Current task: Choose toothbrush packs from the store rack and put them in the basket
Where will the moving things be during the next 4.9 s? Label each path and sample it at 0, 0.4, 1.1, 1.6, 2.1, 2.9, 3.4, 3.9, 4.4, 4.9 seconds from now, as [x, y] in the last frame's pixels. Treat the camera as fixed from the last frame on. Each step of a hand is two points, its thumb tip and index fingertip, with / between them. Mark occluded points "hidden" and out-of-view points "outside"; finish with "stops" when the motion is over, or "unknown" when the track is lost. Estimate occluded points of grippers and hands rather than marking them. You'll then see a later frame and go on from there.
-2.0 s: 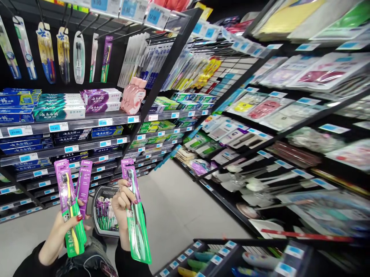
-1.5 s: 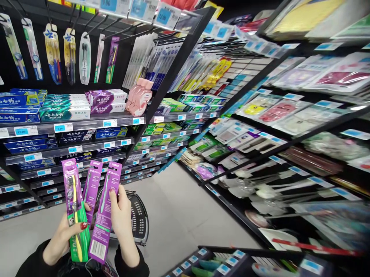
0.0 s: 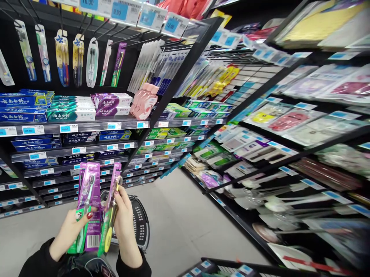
bunch of purple and green toothbrush packs: [86, 208] [86, 208] [88, 208] [87, 210] [90, 211] [92, 210] [92, 212] [96, 220] [99, 219] [95, 204]
purple Darlie pack with mint toothbrush: [84, 208] [83, 208] [85, 210] [85, 211] [87, 211] [89, 212] [90, 213] [93, 222] [96, 218] [108, 216]
purple Darlie pack with yellow toothbrush: [110, 209] [132, 213] [111, 211] [104, 213] [116, 210] [116, 213] [110, 220] [103, 227] [104, 228] [94, 204]
left hand: [93, 211]/[97, 210] [92, 211]/[96, 208] [93, 214]/[99, 210] [96, 214]/[100, 211] [96, 216]/[100, 211] [99, 218]/[103, 213] [97, 216]/[103, 215] [103, 226]/[109, 227] [87, 214]/[100, 220] [106, 219]/[100, 201]
right hand: [115, 191]/[112, 188] [124, 192]/[128, 183] [112, 186]/[107, 183] [105, 190]/[102, 191] [115, 187]/[109, 194] [114, 189]/[111, 194] [110, 191]/[106, 194] [109, 196]/[104, 196] [104, 200]/[103, 206] [116, 194]/[110, 193]

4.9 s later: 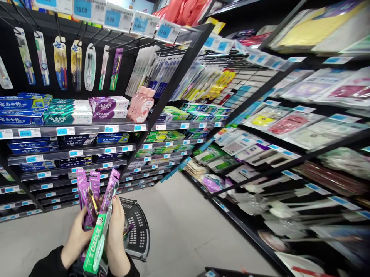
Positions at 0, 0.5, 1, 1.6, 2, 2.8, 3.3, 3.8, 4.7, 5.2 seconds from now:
bunch of purple and green toothbrush packs: [90, 208] [81, 215] [98, 210] [118, 206] [123, 206] [126, 212] [120, 211] [118, 213] [112, 211] [109, 213]
purple Darlie pack with mint toothbrush: [102, 221] [130, 218] [141, 208] [125, 206] hidden hidden hidden hidden hidden hidden
purple Darlie pack with yellow toothbrush: [89, 208] [83, 221] [101, 217] hidden hidden hidden hidden hidden hidden hidden
left hand: [100, 224]/[95, 205] [90, 214]/[91, 212] [107, 209]/[106, 204] [122, 205]/[119, 201] [127, 207]/[123, 196] [125, 207]/[101, 189] [118, 205]/[114, 200] [126, 217]/[120, 208] [120, 209]/[116, 204] [115, 207]/[109, 205]
right hand: [111, 197]/[105, 197] [123, 195]/[123, 195] [133, 189]/[128, 187] [123, 203]/[116, 199] [121, 205]/[116, 197] [131, 195]/[128, 194] [124, 194]/[117, 194] [124, 198]/[116, 197] [120, 200]/[117, 203] [128, 192]/[124, 194]

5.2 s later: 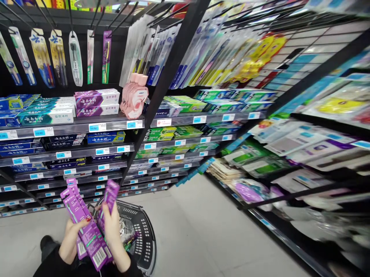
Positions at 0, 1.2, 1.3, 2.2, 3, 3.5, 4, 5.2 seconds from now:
bunch of purple and green toothbrush packs: [83, 223] [77, 231] [77, 231] [91, 224] [87, 219] [85, 216] [83, 216] [82, 224]
purple Darlie pack with yellow toothbrush: hidden hidden hidden hidden [120, 214] [122, 211] [134, 212] [96, 228]
left hand: [90, 217]/[87, 213] [82, 220]/[78, 210] [82, 222]/[80, 212] [95, 221]/[95, 214] [92, 210]/[90, 207] [89, 214]/[88, 209] [87, 216]/[86, 212] [85, 235]/[89, 223]
right hand: [105, 202]/[103, 203] [124, 196]/[119, 189] [125, 199]/[122, 191] [102, 200]/[100, 200] [126, 197]/[126, 193] [121, 195]/[122, 191] [131, 192]/[131, 186] [95, 211]/[99, 196]

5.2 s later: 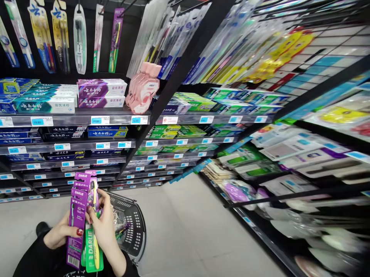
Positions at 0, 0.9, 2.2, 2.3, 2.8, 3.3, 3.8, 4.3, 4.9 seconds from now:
bunch of purple and green toothbrush packs: [80, 219] [88, 211] [86, 210] [87, 210] [89, 209] [91, 213] [91, 216] [94, 215] [91, 212]
purple Darlie pack with mint toothbrush: hidden [97, 214] [134, 211] [114, 215] [97, 216] [99, 218] [100, 224] hidden hidden
purple Darlie pack with yellow toothbrush: [93, 223] [99, 229] [94, 218] [96, 218] hidden hidden hidden hidden hidden
left hand: [82, 231]/[86, 218] [88, 211]/[94, 208] [87, 206]/[93, 204] [88, 207]/[95, 205] [98, 214]/[97, 209] [96, 212]/[100, 208] [93, 211]/[97, 209] [92, 220]/[96, 216] [91, 214]/[95, 208]
right hand: [93, 206]/[98, 191] [105, 195]/[103, 193] [126, 190]/[126, 191] [111, 191]/[113, 184] [99, 194]/[98, 190] [97, 196]/[94, 189] [95, 200]/[92, 200] [99, 197]/[96, 190] [103, 196]/[103, 184]

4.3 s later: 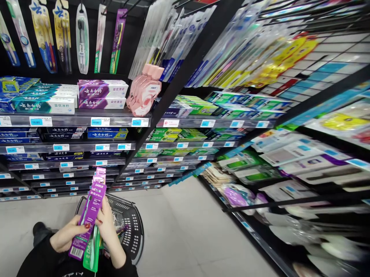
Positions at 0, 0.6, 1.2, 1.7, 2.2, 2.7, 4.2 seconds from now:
bunch of purple and green toothbrush packs: [91, 219] [88, 216] [87, 214] [84, 208] [81, 211] [83, 212] [124, 240]
purple Darlie pack with mint toothbrush: hidden hidden hidden [107, 212] [121, 200] [133, 211] hidden
left hand: [89, 224]/[93, 220] [88, 218]/[93, 211] [88, 211]/[86, 208] [83, 212]/[90, 203] [85, 208]/[86, 202] [85, 209]/[86, 204] [123, 239]/[123, 227]
right hand: [97, 200]/[94, 192] [100, 199]/[101, 186] [101, 200]/[98, 193] [110, 195]/[104, 194] [119, 195]/[123, 182] [127, 198]/[125, 184] [123, 237]/[124, 235]

